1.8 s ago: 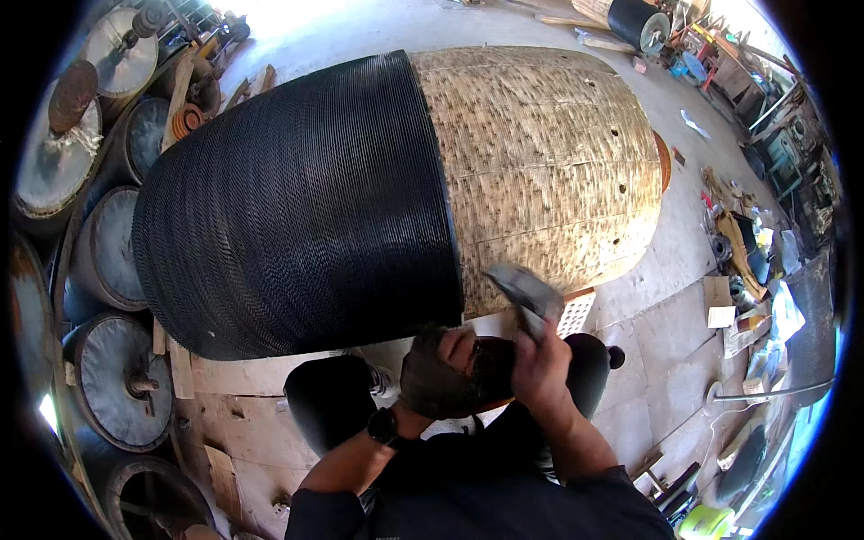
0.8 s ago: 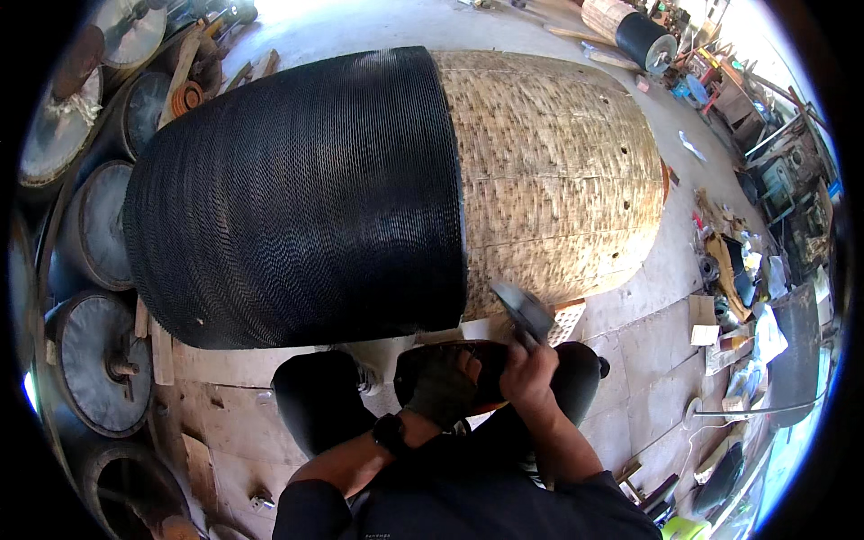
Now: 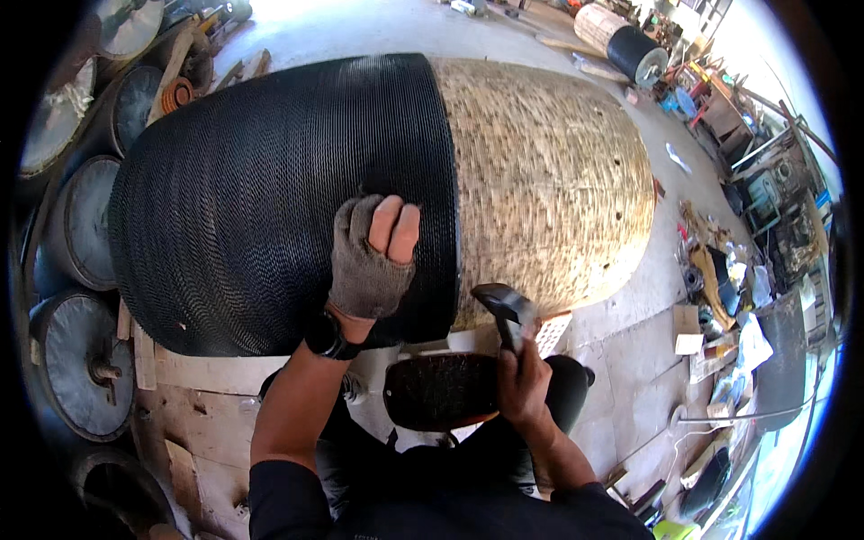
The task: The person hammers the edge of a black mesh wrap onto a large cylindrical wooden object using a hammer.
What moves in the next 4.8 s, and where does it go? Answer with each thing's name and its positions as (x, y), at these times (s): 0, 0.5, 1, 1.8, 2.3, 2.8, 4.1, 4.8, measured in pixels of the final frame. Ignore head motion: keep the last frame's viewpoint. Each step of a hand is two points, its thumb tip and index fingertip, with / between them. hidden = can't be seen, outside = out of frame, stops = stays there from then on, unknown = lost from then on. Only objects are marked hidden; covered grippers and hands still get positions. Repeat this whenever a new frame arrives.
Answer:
steel hammer with wooden handle: (508, 316) (547, 355) (519, 324) (504, 329) (497, 331) (495, 332) (498, 326) (494, 320)
left hand: (400, 227)/(415, 206) (398, 223)/(420, 198) (399, 218)/(415, 195) (417, 240)/(428, 217) (451, 325)/(460, 297) (474, 323)/(474, 285) (469, 414)/(467, 402) (475, 410)/(468, 395)
right hand: (506, 349)/(512, 335) (509, 351)/(517, 337) (499, 348)/(510, 341) (502, 365)/(512, 363) (495, 368)/(506, 368) (496, 367)/(508, 365) (507, 366)/(510, 365) (498, 368)/(504, 367)

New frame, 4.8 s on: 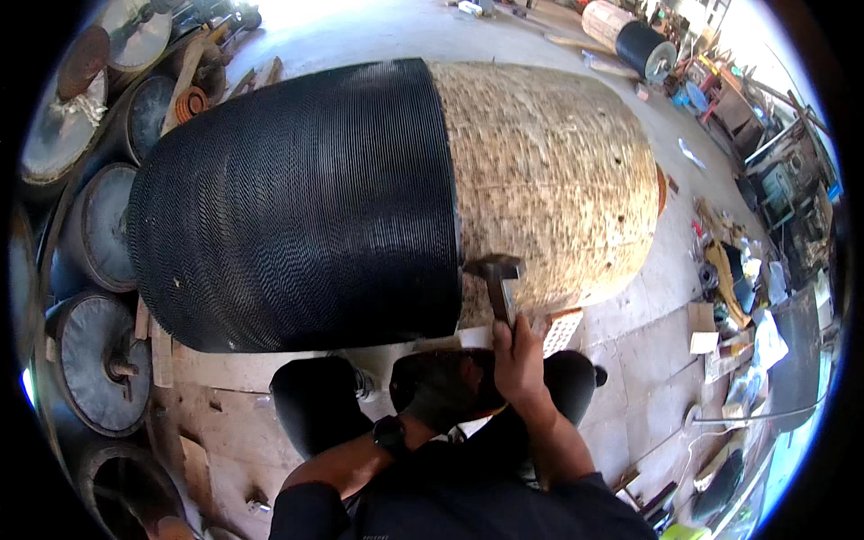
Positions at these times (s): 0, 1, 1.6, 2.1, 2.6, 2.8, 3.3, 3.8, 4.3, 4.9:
steel hammer with wooden handle: (497, 283) (500, 298) (550, 343) (515, 306) (507, 315) (501, 316) (498, 320) (502, 316) (541, 348) (557, 359)
large wooden cylinder half wrapped in black mesh: (397, 204) (397, 204) (397, 204) (405, 212) (403, 223) stops
left hand: (477, 389)/(470, 371) (409, 219)/(426, 199) (408, 214)/(423, 192) (401, 208)/(415, 183) (453, 290)/(455, 277) (459, 313)/(467, 293) (461, 309)/(464, 276) (474, 306)/(471, 268) (470, 359)/(471, 328) (476, 407)/(475, 398)
right hand: (501, 336)/(508, 336) (504, 342)/(511, 330) (514, 346)/(519, 344) (504, 347)/(519, 331) (504, 355)/(518, 357) (502, 356)/(514, 358) (500, 362)/(513, 359) (505, 361)/(516, 353) (521, 372)/(531, 365) (531, 385)/(523, 372)

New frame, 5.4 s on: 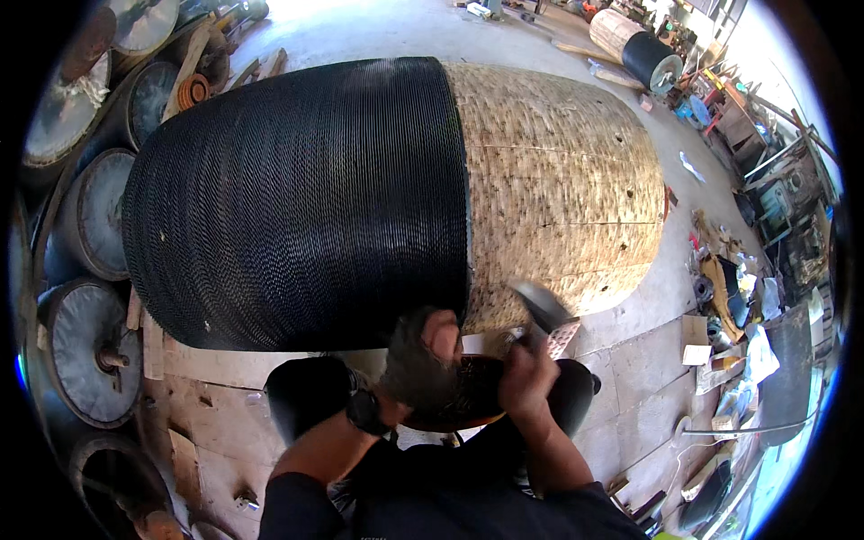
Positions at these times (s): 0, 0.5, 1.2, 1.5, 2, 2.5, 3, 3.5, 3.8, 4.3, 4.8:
steel hammer with wooden handle: (541, 316) (523, 310) (517, 310) (512, 307) (527, 337) (498, 326) (497, 324) (507, 331) (501, 331) (573, 383) (501, 318)
large wooden cylinder half wrapped in black mesh: (398, 202) (398, 202) (398, 202) (398, 202) (402, 219) stops
left hand: (454, 339)/(449, 331) (421, 224)/(434, 197) (413, 213)/(429, 190) (409, 208)/(424, 184) (398, 201)/(411, 174) (458, 318)/(466, 291) (474, 316)/(469, 270) (468, 331)/(464, 290) (483, 412)/(484, 390) (482, 417)/(487, 400) (435, 319)/(448, 307)
right hand: (507, 337)/(513, 338) (515, 352)/(516, 350) (515, 347)/(518, 336) (507, 349)/(515, 343) (512, 357)/(515, 349) (499, 368)/(510, 367) (499, 370)/(511, 361) (505, 372)/(517, 362) (504, 366)/(510, 361) (519, 384)/(519, 377) (510, 361)/(510, 356)

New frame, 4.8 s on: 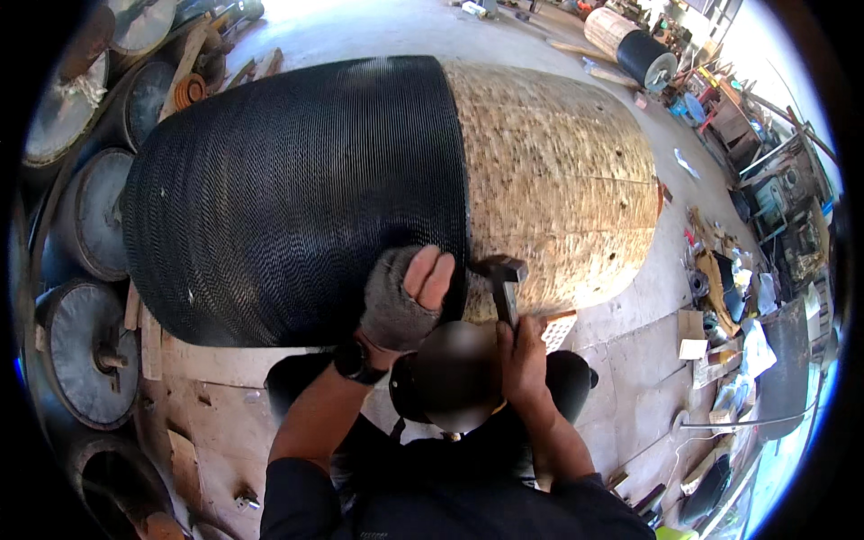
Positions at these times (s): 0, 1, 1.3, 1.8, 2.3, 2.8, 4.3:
steel hammer with wooden handle: (502, 285) (507, 295) (501, 294) (504, 309) (499, 322) (499, 324) (510, 306)
large wooden cylinder half wrapped in black mesh: (396, 200) (396, 200) (396, 200) (405, 218) stops
left hand: (437, 276)/(450, 258) (402, 213)/(420, 186) (398, 207)/(418, 184) (390, 190)/(405, 162) (462, 325)/(470, 299) (463, 324)/(470, 292) (463, 321)/(470, 287)
right hand: (512, 329)/(512, 325) (512, 330)/(515, 325) (502, 335)/(507, 324) (504, 349)/(511, 348) (501, 359)/(507, 359) (499, 363)/(510, 360) (511, 350)/(513, 360)

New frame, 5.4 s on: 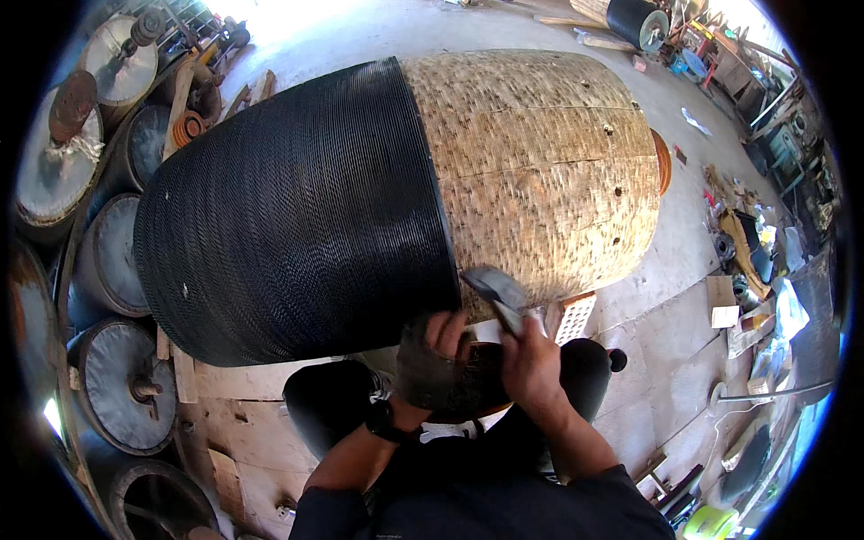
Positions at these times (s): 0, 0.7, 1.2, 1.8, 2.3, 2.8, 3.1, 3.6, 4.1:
steel hammer with wooden handle: (501, 298) (493, 293) (503, 303) (498, 289) (515, 303) (517, 306) (518, 300) (533, 307) (511, 323)
large wooden cylinder half wrapped in black mesh: (401, 204) (401, 204) (401, 204) (401, 204) (401, 204) (401, 204) (401, 204) (404, 220) (407, 227)
left hand: (464, 344)/(463, 311) (487, 379)/(481, 361) (478, 367)/(476, 349) (379, 219)/(382, 189) (378, 211)/(381, 190) (370, 210)/(377, 188) (366, 210)/(374, 185) (358, 200)/(366, 180) (356, 193)/(360, 169)
right hand: (502, 336)/(516, 329) (508, 332)/(512, 329) (510, 343)/(516, 329) (502, 328)/(512, 318) (508, 340)/(517, 333) (510, 334)/(513, 326) (513, 332)/(520, 322) (513, 355)/(516, 346) (513, 365)/(522, 362)

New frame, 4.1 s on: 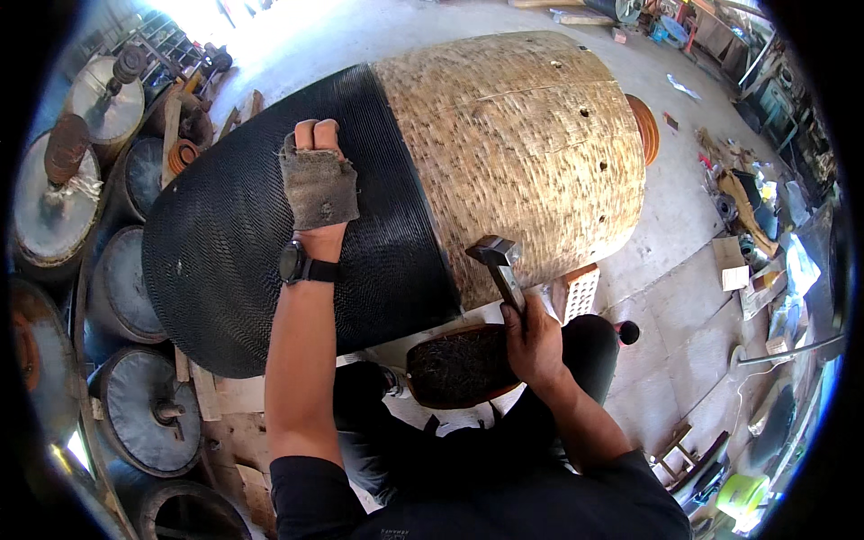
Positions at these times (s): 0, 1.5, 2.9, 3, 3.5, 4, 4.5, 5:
steel hammer with wooden handle: (499, 267) (491, 275) (495, 279) (554, 312) (494, 276) (525, 293) (518, 285) (516, 289)
large wooden cylinder half wrapped in black mesh: (396, 198) (389, 207) (389, 207) (389, 207) (389, 207) (389, 207) (389, 207) (393, 223)
left hand: (332, 150)/(333, 126) (455, 269)/(438, 228) (495, 363)/(494, 355) (491, 362)/(488, 350) (383, 225)/(383, 206) (381, 220)/(388, 197) (380, 210)/(380, 193) (372, 213)/(374, 190)
right hand: (507, 312)/(517, 308) (504, 318)/(515, 308) (508, 321)/(514, 316) (522, 329)/(524, 325) (506, 312)/(512, 303) (515, 331)/(521, 319) (508, 314)/(516, 299) (513, 328)/(514, 316)

